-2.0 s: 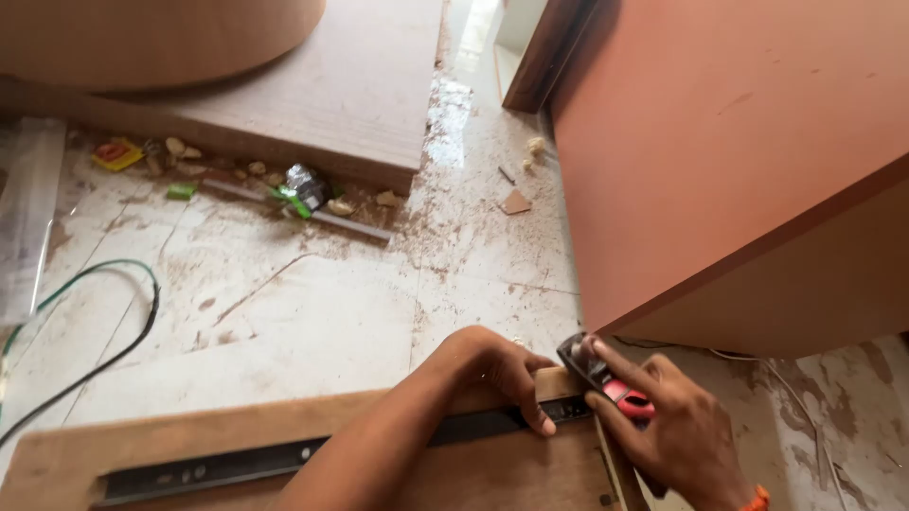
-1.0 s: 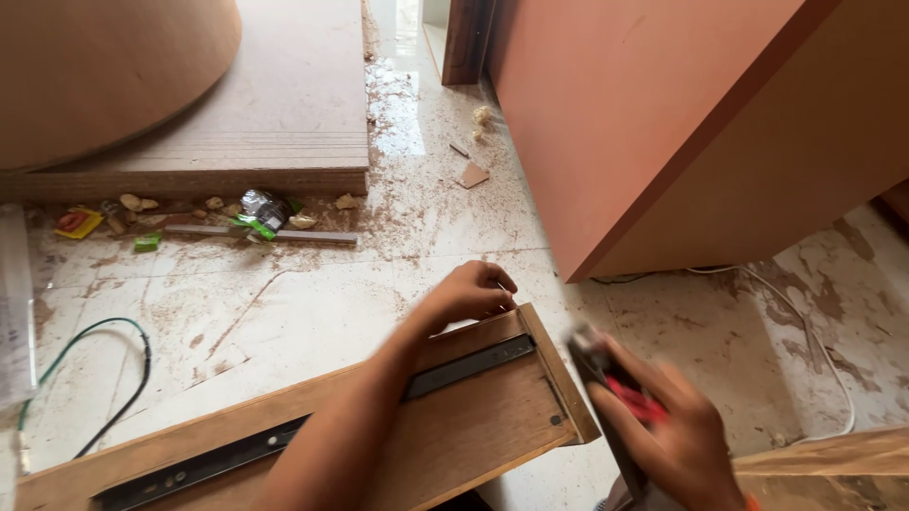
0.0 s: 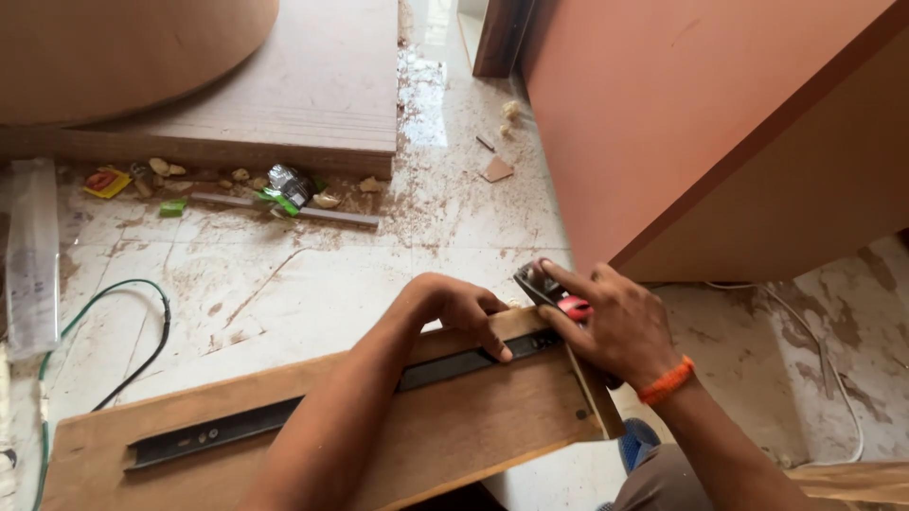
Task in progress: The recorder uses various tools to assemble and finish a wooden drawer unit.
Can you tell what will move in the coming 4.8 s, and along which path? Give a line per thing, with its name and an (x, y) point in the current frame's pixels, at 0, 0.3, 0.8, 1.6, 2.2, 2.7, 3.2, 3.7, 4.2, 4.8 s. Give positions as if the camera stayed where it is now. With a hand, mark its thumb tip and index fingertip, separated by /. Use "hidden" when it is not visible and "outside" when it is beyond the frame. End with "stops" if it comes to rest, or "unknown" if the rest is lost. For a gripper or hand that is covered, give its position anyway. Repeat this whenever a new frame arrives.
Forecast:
red and black hand plane: (567, 308) (558, 293) (674, 457) outside (671, 451) outside outside outside outside outside
wooden drawer with black slide rails: (348, 423) (341, 424) (354, 424) (430, 407) (428, 414) (358, 489) (370, 506) outside outside (340, 508)
left hand: (501, 360)/(511, 337) (501, 363)/(507, 336) (561, 333)/(545, 321) (567, 293)/(563, 299) (571, 300)/(564, 305) (583, 309)/(520, 331) (618, 393)/(550, 393) (637, 401)/(612, 412) (624, 369)/(597, 374) (619, 350)/(600, 390)
right hand: (549, 317)/(548, 268) (541, 305)/(540, 255) (681, 451)/(691, 411) outside/(736, 507) (651, 454)/(661, 385) outside/(726, 460) outside outside outside outside/(646, 504)

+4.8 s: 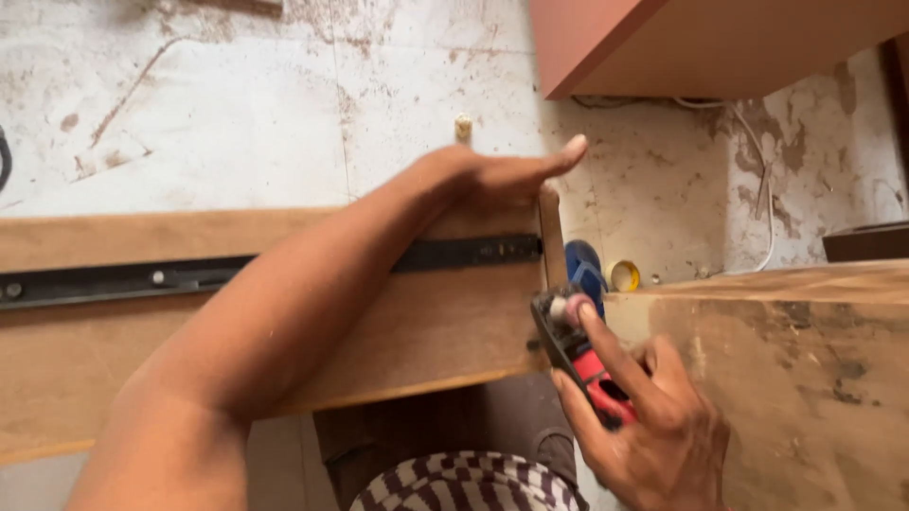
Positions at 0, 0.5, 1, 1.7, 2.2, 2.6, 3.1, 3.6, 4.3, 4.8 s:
red and black hand plane: (589, 369) (588, 378) (588, 383) (591, 303) (589, 321) (593, 218) (633, 407) (583, 422) (569, 415) (569, 426)
wooden drawer with black slide rails: (227, 326) (229, 316) (227, 312) (229, 325) (225, 309) (228, 322) (273, 355) (273, 355) (269, 324) (278, 350)
left hand: (578, 140)/(549, 198) (578, 143)/(550, 177) (580, 140)/(567, 154) (576, 126)/(553, 181) (581, 123)/(556, 152) (517, 49)/(545, 138) (654, 343)/(641, 255) (666, 420)/(650, 359) (586, 393)/(597, 371) (589, 390)/(597, 360)
right hand: (560, 383)/(584, 305) (563, 396)/(588, 319) (559, 394)/(586, 314) (565, 321)/(586, 243) (561, 341)/(581, 257) (569, 224)/(599, 143) (632, 411)/(643, 380) (568, 424)/(577, 391) (563, 411)/(562, 375) (562, 416)/(567, 380)

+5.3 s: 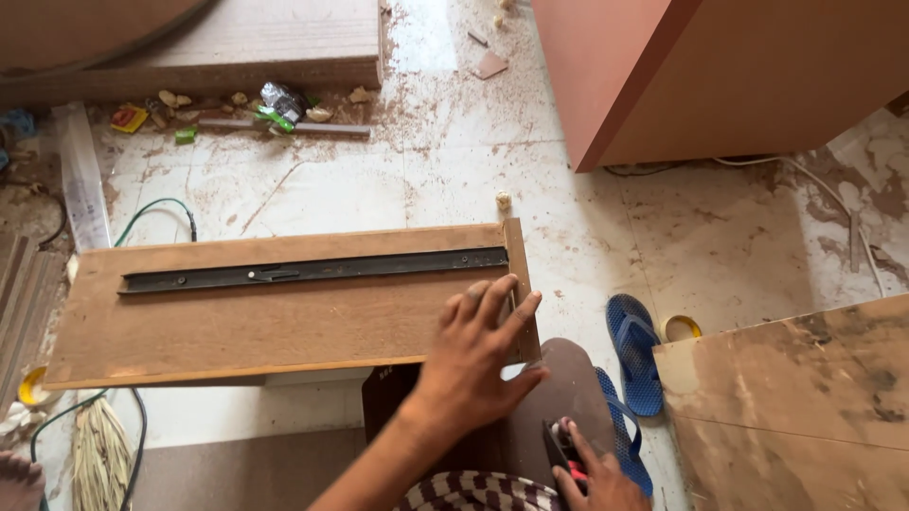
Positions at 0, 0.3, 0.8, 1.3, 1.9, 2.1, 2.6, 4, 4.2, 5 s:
red and black hand plane: (570, 466) (572, 462) (563, 352) (532, 334) (531, 328) (523, 264) (517, 249) (536, 229) (622, 362) (613, 463)
wooden drawer with black slide rails: (291, 309) (282, 311) (276, 303) (280, 297) (280, 299) (280, 298) (279, 298) (266, 304) (269, 304) (296, 310)
left hand: (545, 375)/(532, 291) (497, 266)/(483, 198) (478, 225)/(472, 233) (470, 219)/(465, 238) (469, 215)/(459, 236) (472, 217)/(460, 240) (470, 216)/(456, 241) (470, 218)/(463, 237) (473, 218)/(474, 222) (535, 409)/(522, 384)
right hand: (559, 471)/(574, 422) (564, 468)/(573, 419) (545, 364)/(561, 288) (521, 366)/(527, 290) (525, 350)/(524, 277) (509, 287)/(506, 215) (505, 272)/(505, 205) (522, 233)/(536, 168) (609, 349)/(629, 309) (597, 477)/(608, 439)

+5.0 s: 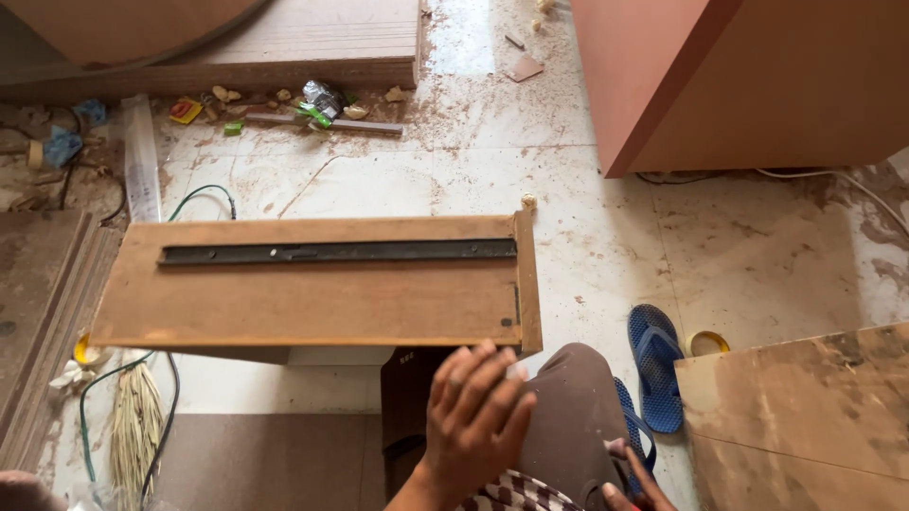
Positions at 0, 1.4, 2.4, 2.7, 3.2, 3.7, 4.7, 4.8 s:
red and black hand plane: (626, 476) (601, 486) (602, 484) (617, 454) (558, 352) (563, 339) (543, 272) (547, 314)
wooden drawer with black slide rails: (315, 288) (323, 268) (327, 271) (319, 275) (310, 273) (316, 263) (308, 268) (305, 263)
left hand: (538, 403)/(526, 377) (547, 357)/(531, 351) (544, 354)/(557, 348) (558, 354)/(535, 324) (544, 345)/(513, 317) stops
right hand: (608, 488)/(623, 451) (597, 479)/(601, 443) (599, 478)/(603, 444) (602, 452)/(613, 410) (547, 379)/(552, 304) (555, 372)/(562, 300) (534, 300)/(536, 232) (540, 332)/(542, 264)

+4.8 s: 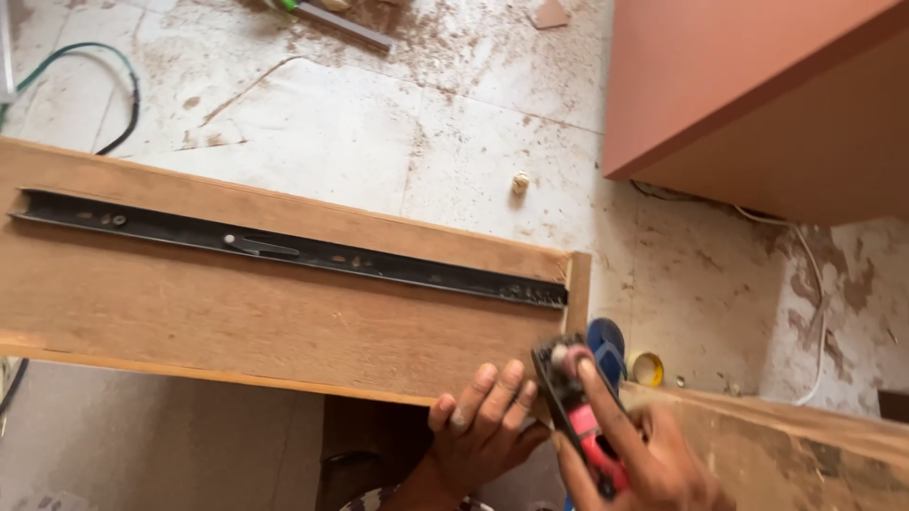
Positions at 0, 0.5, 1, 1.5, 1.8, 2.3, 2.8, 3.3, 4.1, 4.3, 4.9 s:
red and black hand plane: (582, 419) (584, 361) (592, 344) (587, 309) (600, 336) (595, 323) (584, 262) (605, 232) (573, 421) (565, 326) (555, 318)
wooden drawer with black slide rails: (263, 287) (261, 291) (267, 293) (264, 291) (266, 296) (264, 293) (257, 288) (261, 296) (318, 296) (391, 298) (438, 295)
left hand: (551, 425)/(528, 384) (557, 428)/(525, 384) (556, 430)/(527, 388) (560, 428)/(530, 389) (562, 429)/(530, 390) (566, 427)/(531, 386) (564, 423)/(529, 384) (559, 433)/(525, 393) (558, 421)/(563, 381) (571, 419)/(572, 391) (554, 424)/(552, 395)
right hand: (565, 432)/(588, 355) (562, 376)/(586, 298) (561, 350)/(591, 272) (568, 320)/(590, 244) (576, 343)/(600, 265) (565, 321)/(592, 250) (560, 272)/(585, 196) (586, 228)/(620, 161) (579, 402)/(584, 382) (560, 316)/(576, 311) (551, 310)/(573, 307)

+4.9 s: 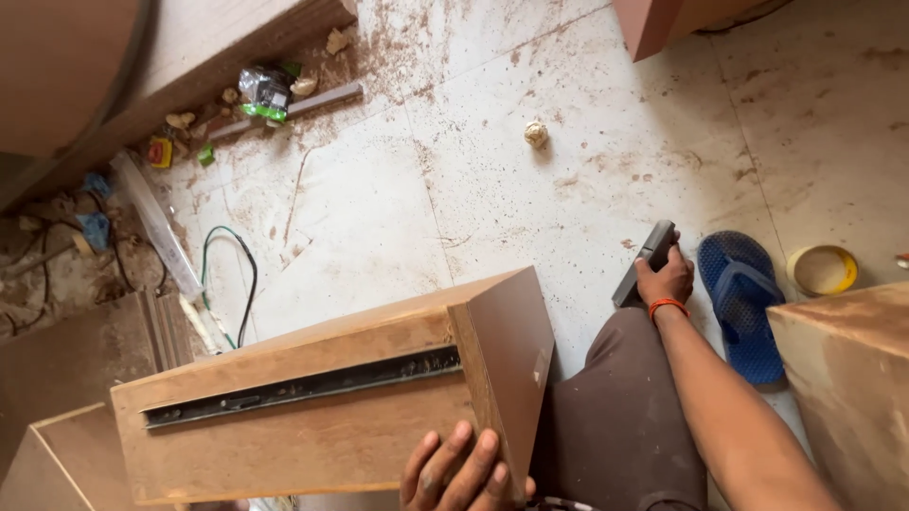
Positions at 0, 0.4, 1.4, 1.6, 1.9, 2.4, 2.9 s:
wooden drawer with black slide rails: (341, 412) (293, 508) (308, 380) (318, 345) (322, 318) (361, 234) (348, 180)
left hand: (526, 486)/(502, 462) outside/(504, 490) (411, 300)/(395, 280) (394, 235)/(385, 215) (388, 154)/(382, 139) (494, 57)/(487, 55) (485, 54)/(475, 66)
right hand: (636, 258)/(669, 240) (620, 318)/(624, 317) (502, 324)/(520, 317) (499, 298)/(517, 292) (492, 273)/(511, 267) (506, 224)/(527, 210) (508, 207)/(523, 216)

